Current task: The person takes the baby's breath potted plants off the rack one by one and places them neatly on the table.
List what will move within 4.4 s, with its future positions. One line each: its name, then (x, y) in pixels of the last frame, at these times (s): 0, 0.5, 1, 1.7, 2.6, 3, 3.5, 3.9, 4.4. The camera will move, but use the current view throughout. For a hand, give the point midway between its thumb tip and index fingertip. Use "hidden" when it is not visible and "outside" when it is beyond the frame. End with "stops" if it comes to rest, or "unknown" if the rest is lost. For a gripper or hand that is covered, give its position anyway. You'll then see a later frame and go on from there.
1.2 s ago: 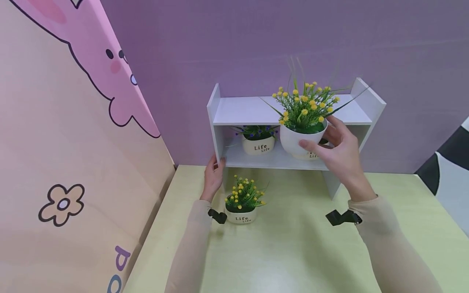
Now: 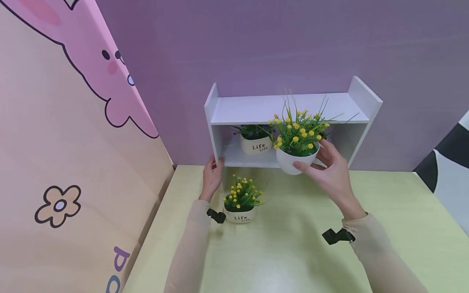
yellow flowers in round white pot: (298, 147) (294, 160) (289, 170) (289, 183) (282, 195) (280, 199) (278, 203) stops
right hand: (311, 150) (306, 161) (303, 170) (301, 183) (293, 195) (291, 200) (289, 203) stops

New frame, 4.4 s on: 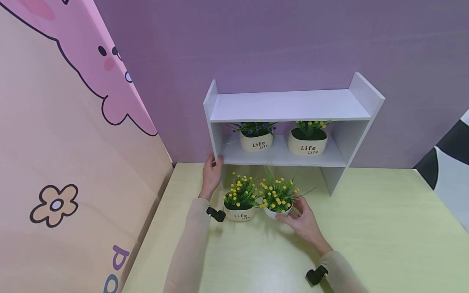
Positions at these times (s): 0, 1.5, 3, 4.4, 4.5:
right hand: (290, 202) (307, 184) (305, 157) (285, 141) (285, 141)

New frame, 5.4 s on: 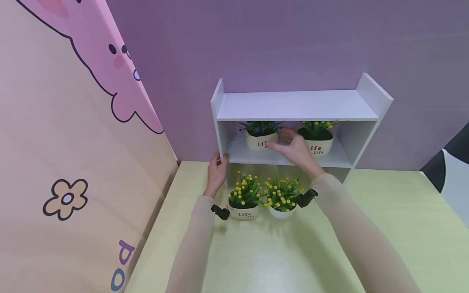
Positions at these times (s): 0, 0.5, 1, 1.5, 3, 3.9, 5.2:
purple flowers in cream oval pot: (262, 135) (262, 135) (262, 135) (261, 136) (258, 142) (260, 147) (269, 152)
right hand: (281, 136) (279, 134) (278, 135) (275, 132) (272, 142) (276, 145) (287, 151)

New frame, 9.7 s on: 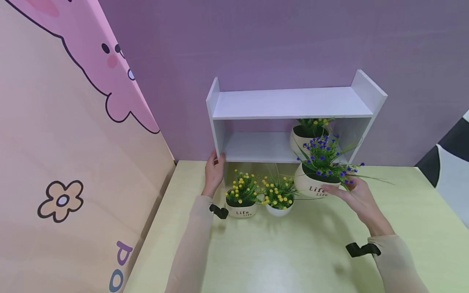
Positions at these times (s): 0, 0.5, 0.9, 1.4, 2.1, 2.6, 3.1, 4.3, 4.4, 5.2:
purple flowers in cream oval pot: (321, 172) (329, 176) (330, 182) (331, 188) (323, 198) (320, 201) stops
right hand: (337, 184) (348, 190) (345, 194) (346, 193) (336, 197) (334, 199) (334, 199) (337, 197) (339, 196) (349, 183)

